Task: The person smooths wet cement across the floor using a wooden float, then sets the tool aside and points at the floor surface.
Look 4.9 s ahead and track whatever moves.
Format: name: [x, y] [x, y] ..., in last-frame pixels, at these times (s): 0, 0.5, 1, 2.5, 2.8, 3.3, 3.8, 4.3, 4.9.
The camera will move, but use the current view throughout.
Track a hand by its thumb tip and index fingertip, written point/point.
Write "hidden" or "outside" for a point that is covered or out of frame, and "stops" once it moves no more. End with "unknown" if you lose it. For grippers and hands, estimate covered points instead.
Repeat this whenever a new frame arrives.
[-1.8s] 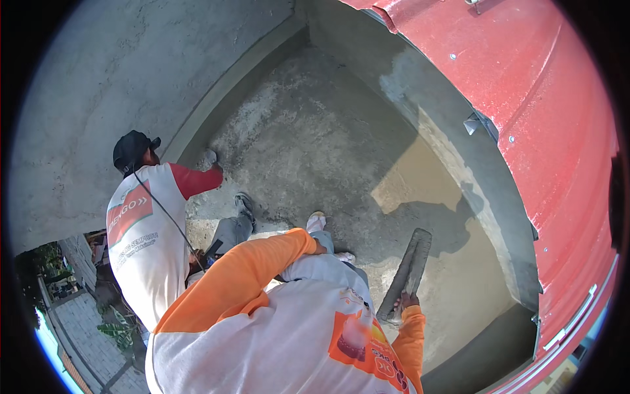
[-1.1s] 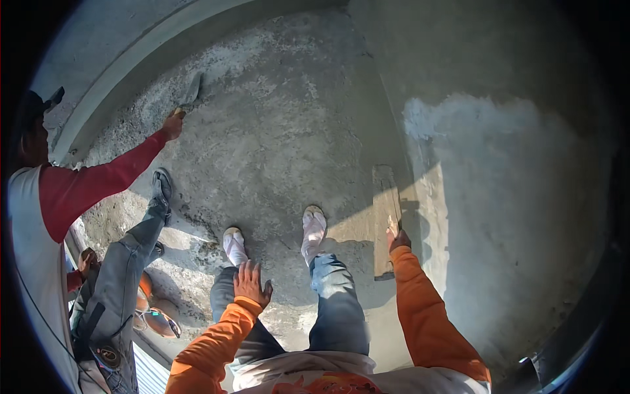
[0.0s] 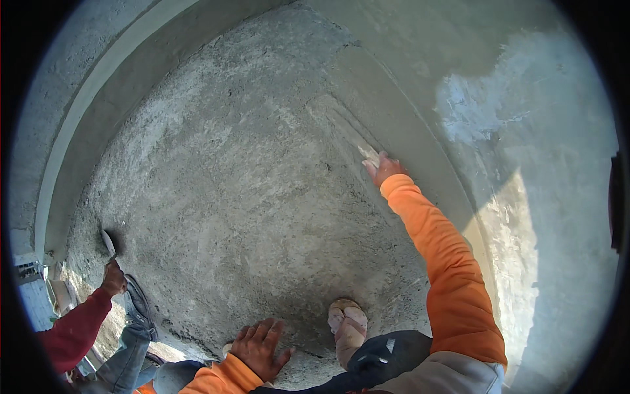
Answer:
long wooden cement float: [359, 148] [331, 227] [333, 199] [329, 160] [269, 218] [318, 196] [356, 123] [368, 134] [298, 204]
left hand: [293, 351]/[281, 323] [292, 351]/[284, 321] [291, 349]/[284, 320] [281, 348]/[280, 320] [286, 349]/[284, 323] [282, 353]/[283, 326] [303, 362]/[308, 338] [284, 357]/[285, 331] [311, 372]/[317, 351]
right hand: [366, 165]/[383, 158] [341, 238]/[356, 225] [341, 220]/[356, 209] [333, 180]/[348, 176] [274, 241]/[284, 225] [309, 221]/[323, 218] [357, 130]/[375, 130] [371, 147]/[389, 141] [298, 224]/[316, 219]

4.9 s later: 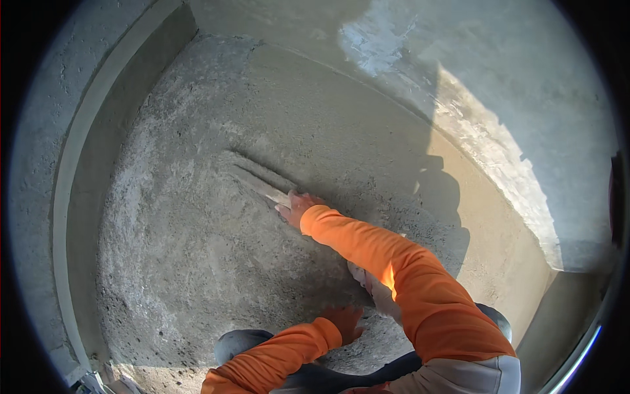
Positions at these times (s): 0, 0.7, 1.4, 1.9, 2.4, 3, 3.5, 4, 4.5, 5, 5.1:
long wooden cement float: [274, 191] [301, 242] [306, 193] [308, 220] [312, 232] [327, 218] [331, 257] [327, 237] [350, 227] [375, 254] [368, 273]
left hand: [361, 332]/[357, 311] [353, 381]/[354, 370] [371, 353]/[373, 344] [367, 361]/[369, 348] [187, 327]/[187, 316] [358, 362]/[366, 349] [348, 369]/[357, 357] [353, 370]/[361, 357] [357, 372]/[363, 360] [348, 376]/[353, 363] [344, 378]/[349, 365]
right hand: [281, 206]/[295, 196] [301, 265]/[316, 257] [309, 214]/[324, 208] [309, 239]/[324, 230] [313, 247]/[327, 244] [315, 241]/[330, 243] [324, 267]/[336, 269] [330, 253]/[343, 256] [343, 254]/[354, 260] [363, 265]/[369, 273] [357, 279]/[363, 287]

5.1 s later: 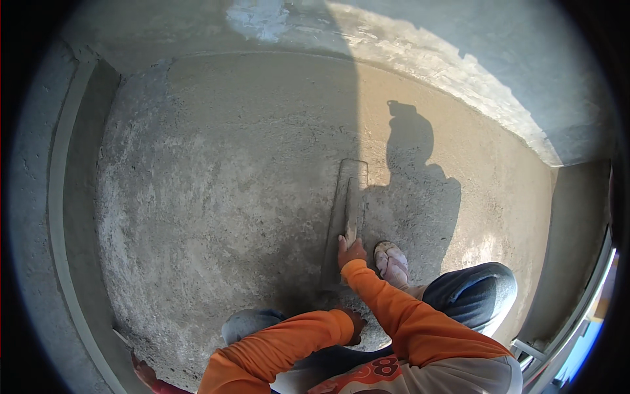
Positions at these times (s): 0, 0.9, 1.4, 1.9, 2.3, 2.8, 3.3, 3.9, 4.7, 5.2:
long wooden cement float: [346, 223] [329, 222] [352, 203] [356, 200] [406, 229] [369, 239] [402, 235] [447, 195] [441, 209] [369, 225]
left hand: [357, 339]/[360, 324] [359, 348]/[365, 335] [363, 339]/[369, 326] [359, 343]/[364, 332] [365, 346]/[366, 335] [367, 347]/[369, 335] [364, 347]/[362, 337] [366, 346]/[365, 336] [367, 345]/[366, 335] [362, 340]/[360, 332]
right hand: [337, 232]/[349, 239] [333, 238]/[345, 244] [346, 222]/[355, 231] [350, 219]/[357, 230] [409, 231]/[412, 243] [363, 255]/[373, 262] [394, 247]/[401, 254] [425, 208]/[428, 209] [427, 219]/[427, 223] [372, 241]/[378, 246]

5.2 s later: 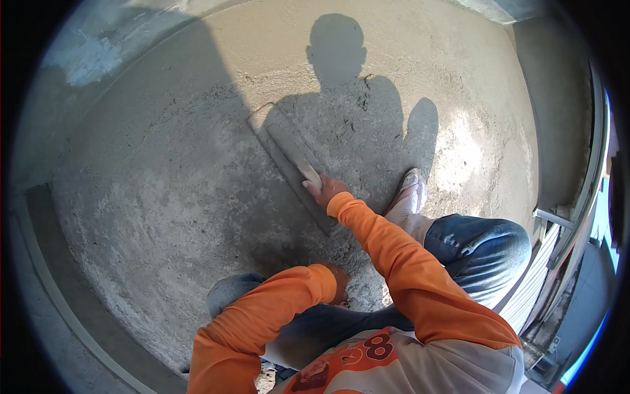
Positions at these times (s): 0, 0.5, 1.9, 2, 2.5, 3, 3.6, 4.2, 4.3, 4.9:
long wooden cement float: [299, 165] [340, 139] [368, 90] [372, 92] [310, 119] [360, 110] [256, 165] [310, 114] [284, 152] [361, 122]
left hand: [340, 294]/[339, 284] [349, 292]/[346, 277] [348, 294]/[345, 284] [350, 294]/[348, 283] [349, 295]/[348, 284] [350, 290]/[350, 281] [355, 288]/[356, 276] stops
right hand: [309, 181]/[322, 180] [341, 150]/[351, 159] [377, 84]/[381, 104] [370, 85]/[376, 101] [308, 123]/[323, 132] [358, 108]/[369, 122] [273, 184]/[289, 173] [307, 123]/[323, 128] [289, 164]/[307, 160] [365, 120]/[378, 133]

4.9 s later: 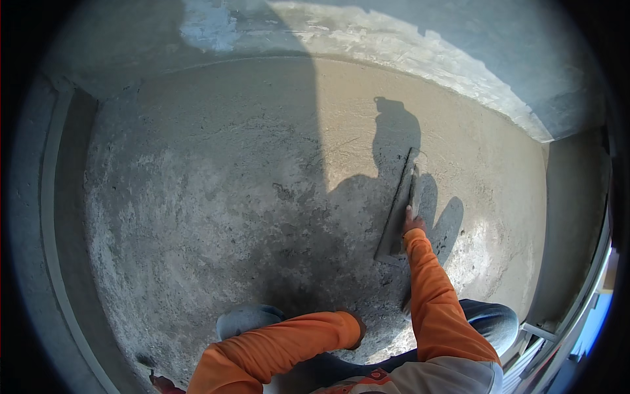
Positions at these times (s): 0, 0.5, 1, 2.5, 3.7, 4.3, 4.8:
long wooden cement float: [402, 205] [324, 192] [360, 193] [349, 200] [383, 120] [318, 105] [338, 195]
left hand: [353, 342]/[355, 333] [357, 346]/[357, 336] [351, 343]/[353, 337] [322, 280]/[313, 275] [322, 282]/[313, 277] [320, 304]/[312, 302] [321, 293]/[313, 287]
right hand: [407, 205]/[412, 220] [326, 205]/[341, 211] [358, 201]/[371, 208] [364, 207]/[374, 199] [387, 124]/[400, 126] [330, 109]/[341, 100] [353, 204]/[356, 187]

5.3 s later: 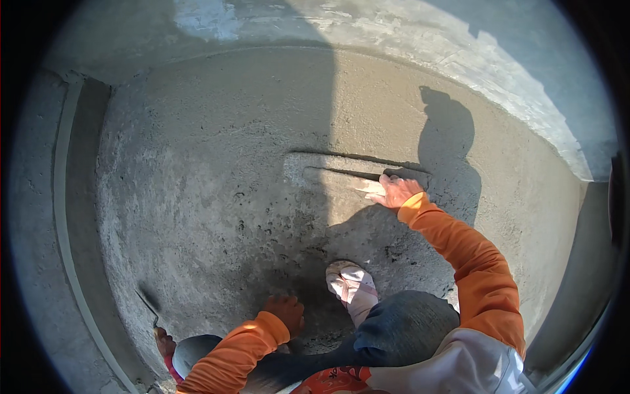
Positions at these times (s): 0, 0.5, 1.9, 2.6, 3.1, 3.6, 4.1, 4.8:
long wooden cement float: [356, 178] [355, 168] [407, 140] [346, 129] [356, 73] [376, 239] [466, 154] [279, 152]
left hand: [301, 320]/[296, 311] [301, 314]/[296, 307] [297, 321]/[292, 313] [298, 322]/[294, 313] [297, 332]/[291, 327] [304, 310]/[299, 305] [239, 258]/[236, 246] [229, 305]/[229, 303]
right hand: [373, 192]/[388, 174] [366, 181]/[382, 168] [410, 147]/[424, 156] [355, 146]/[374, 132] [365, 87]/[383, 74] [393, 250]/[405, 235] [468, 160]/[477, 168] [282, 169]/[312, 163]

